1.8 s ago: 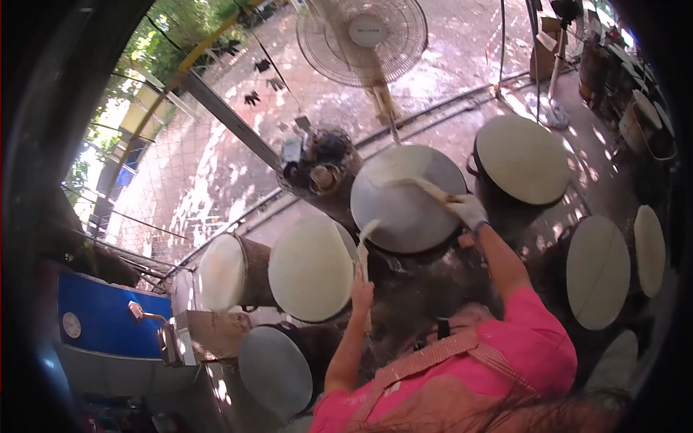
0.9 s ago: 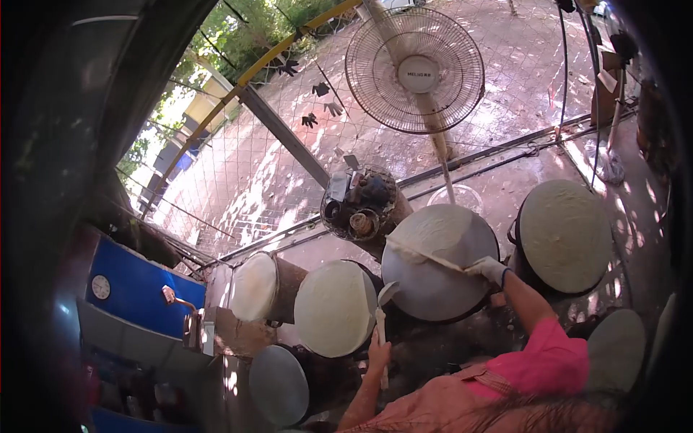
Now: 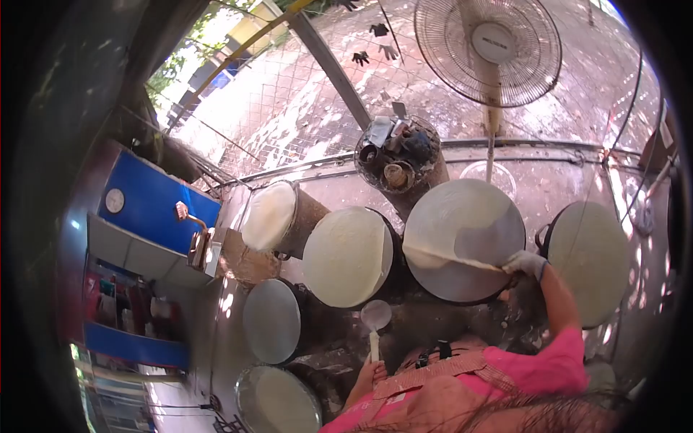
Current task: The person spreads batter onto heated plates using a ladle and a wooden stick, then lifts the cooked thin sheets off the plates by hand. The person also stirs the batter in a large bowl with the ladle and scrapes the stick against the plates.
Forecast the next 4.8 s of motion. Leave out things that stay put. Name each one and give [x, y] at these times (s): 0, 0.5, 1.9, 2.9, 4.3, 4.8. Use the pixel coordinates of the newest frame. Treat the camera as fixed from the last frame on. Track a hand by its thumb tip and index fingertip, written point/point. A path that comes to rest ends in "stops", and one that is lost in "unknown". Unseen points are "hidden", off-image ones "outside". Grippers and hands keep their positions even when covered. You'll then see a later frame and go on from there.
metal ladle with pale handle: [375, 339] [374, 351] [327, 376] [386, 360] [382, 320] [431, 292]
long flat wooden spreading stick: [458, 261] [472, 268] [485, 301] [501, 304] [519, 285] [472, 311]
left hand: [383, 363]/[378, 353] [382, 371]/[379, 373] [324, 401]/[319, 406] [385, 376]/[375, 384] [380, 332]/[373, 340] [441, 301]/[436, 305]
right hand: [504, 268]/[501, 265] [524, 262]/[518, 260] [483, 340]/[485, 335] [500, 332]/[505, 327] [519, 299]/[521, 295] [481, 342]/[486, 342]

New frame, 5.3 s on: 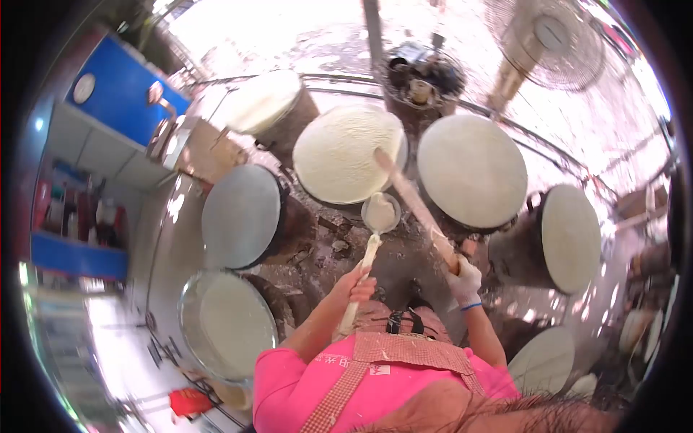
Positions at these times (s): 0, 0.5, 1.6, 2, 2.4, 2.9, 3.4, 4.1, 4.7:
metal ladle with pale handle: [371, 249] [324, 319] [265, 289] [242, 304] [244, 343] [202, 361] [119, 380] [227, 308] [223, 209]
long flat wooden spreading stick: [418, 210] [331, 224] [305, 75] [245, 100] [236, 298] [231, 319] [139, 325] [276, 284] [252, 198]
thin round cooked sheet: [348, 154] [348, 154] [266, 105] [260, 103] stops
left hand: [366, 264]/[369, 273] [315, 321]/[316, 319] [254, 287]/[257, 286] [252, 314]/[257, 316] [248, 345]/[250, 344] [205, 362]/[211, 364] [142, 391]/[139, 388] [225, 309]/[225, 314] [230, 222]/[216, 213]
right hand: [447, 265]/[458, 252] [376, 191]/[369, 182] [295, 83]/[297, 89] [262, 107]/[270, 106] [245, 280]/[247, 271] [247, 311]/[249, 300] [182, 321]/[179, 314] [326, 291]/[334, 282] [285, 212]/[287, 208]

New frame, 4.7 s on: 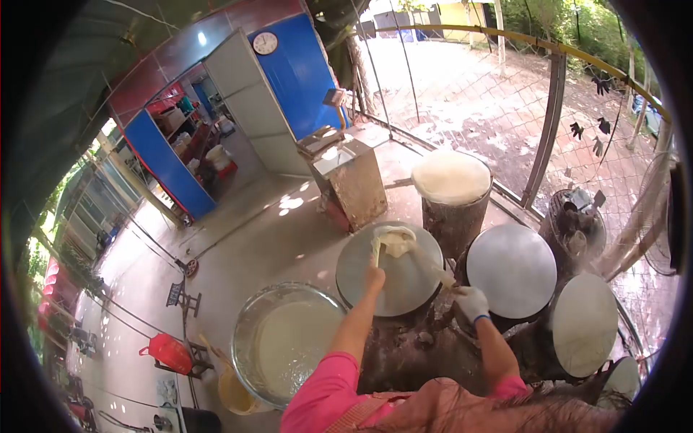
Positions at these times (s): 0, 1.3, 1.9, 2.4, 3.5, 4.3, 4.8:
metal ladle with pale handle: [376, 251] [333, 308] [327, 319] [321, 347] [327, 389] [295, 401] [285, 405]
long flat wooden spreading stick: [431, 265] [394, 259] [385, 263] [390, 275] [379, 263] [394, 326] [424, 299]
left hand: [374, 266]/[367, 250] [330, 334]/[322, 314] [334, 340]/[332, 330] [330, 365]/[325, 374] [338, 403]/[336, 412] [300, 428]/outside outside
right hand: [455, 295]/[455, 292] [422, 281]/[420, 278] [418, 278]/[415, 277] [431, 278]/[424, 279] [424, 260]/[424, 260] [411, 354]/[415, 353] [435, 331]/[437, 327]

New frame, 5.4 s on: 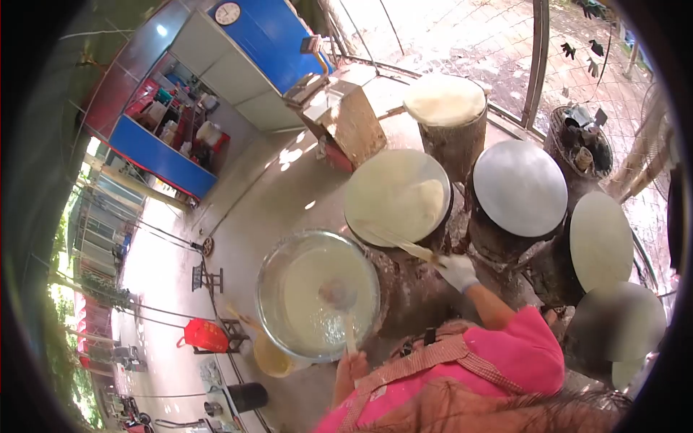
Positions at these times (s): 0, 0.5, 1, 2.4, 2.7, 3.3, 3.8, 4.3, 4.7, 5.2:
metal ladle with pale handle: [348, 325] [359, 308] [326, 315] [371, 269] [356, 302] [330, 337] [169, 317] [267, 313] [455, 265] [527, 173]
long flat wooden spreading stick: [403, 245] [444, 190] [439, 195] [431, 240] [400, 254] [365, 321] [242, 237] [357, 293] [498, 288] [568, 199]
left hand: [351, 354]/[350, 365] [365, 331]/[363, 343] [339, 332]/[340, 342] [382, 268]/[382, 281] [357, 308]/[358, 321] [334, 340]/[332, 340] [186, 328]/[184, 324] [274, 325]/[270, 337] [447, 267]/[442, 273] [528, 189]/[521, 176]
right hand: [443, 258]/[445, 256] [459, 216]/[461, 216] [450, 217]/[450, 213] [454, 258]/[459, 252] [430, 271]/[432, 262] [388, 320]/[398, 312] [312, 251]/[312, 236] [407, 309]/[410, 303] [521, 326]/[522, 323] [579, 249]/[580, 245]

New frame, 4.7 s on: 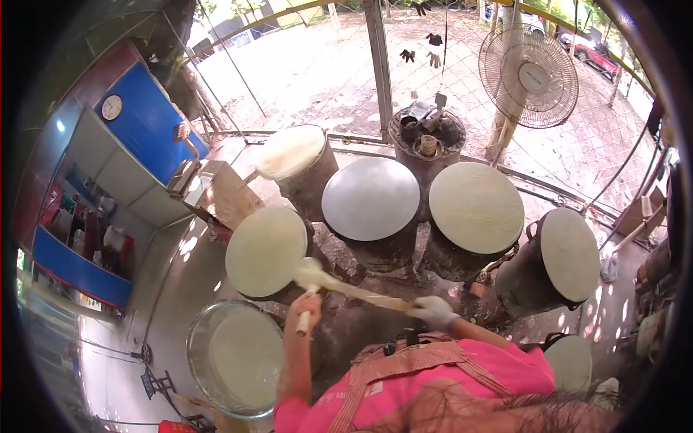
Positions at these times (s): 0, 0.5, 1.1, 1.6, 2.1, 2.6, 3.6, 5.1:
metal ladle with pale handle: [310, 292] [364, 188] [320, 166] [317, 257] [309, 263] [315, 281] [309, 299] [295, 327]
long flat wooden spreading stick: [368, 296] [403, 191] [397, 189] [367, 196] [393, 174] [371, 195] [375, 210] [395, 218]
left hand: [304, 297]/[301, 303] [370, 200]/[361, 192] [325, 194]/[315, 174] [316, 286]/[309, 267] [323, 285]/[312, 272] [331, 301]/[323, 293] [326, 316]/[328, 321] [299, 347]/[296, 356]
right hand: [409, 318]/[413, 314] [434, 227]/[437, 222] [403, 212]/[404, 210] [391, 216]/[391, 214] [409, 196]/[407, 196] [406, 199]/[405, 203] [413, 195]/[410, 200] [407, 255]/[410, 254]

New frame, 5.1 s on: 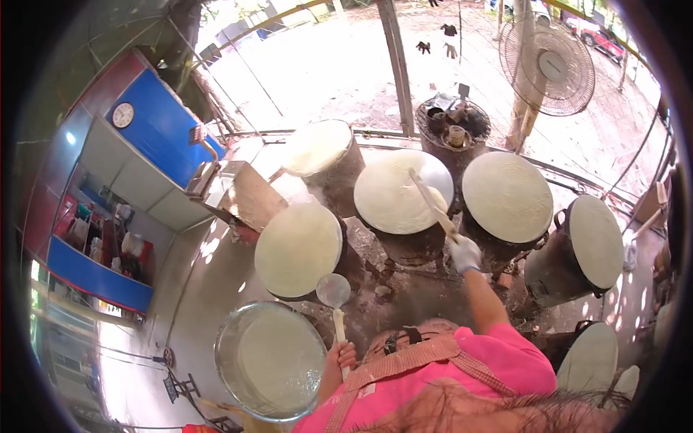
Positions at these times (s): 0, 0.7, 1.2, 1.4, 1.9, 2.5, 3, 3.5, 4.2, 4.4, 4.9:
metal ladle with pale handle: [339, 320] [363, 303] [366, 306] [364, 305] [343, 290] [374, 216] [387, 241] [472, 301] [548, 346] [539, 343] [532, 355]
long flat wooden spreading stick: [433, 206] [444, 188] [431, 162] [407, 193] [450, 179] [455, 190] [422, 220] [535, 282] [570, 404] [565, 402] [555, 402]
left hand: [344, 341]/[341, 351] [364, 310]/[359, 319] [365, 335]/[362, 342] [363, 324]/[359, 331] [345, 302]/[341, 310] [381, 221]/[377, 226] [387, 248]/[384, 256] [462, 300]/[452, 308] [541, 343]/[535, 339] [532, 341]/[526, 336] [526, 352]/[520, 347]
right hand: [448, 241]/[449, 241] [456, 220]/[455, 222] [439, 189]/[443, 191] [436, 212]/[437, 212] [459, 204]/[460, 203] [468, 218]/[472, 218] [450, 262]/[456, 253] [523, 341]/[527, 339] [536, 428]/[540, 429] [536, 421]/[538, 421] [527, 424]/[529, 423]

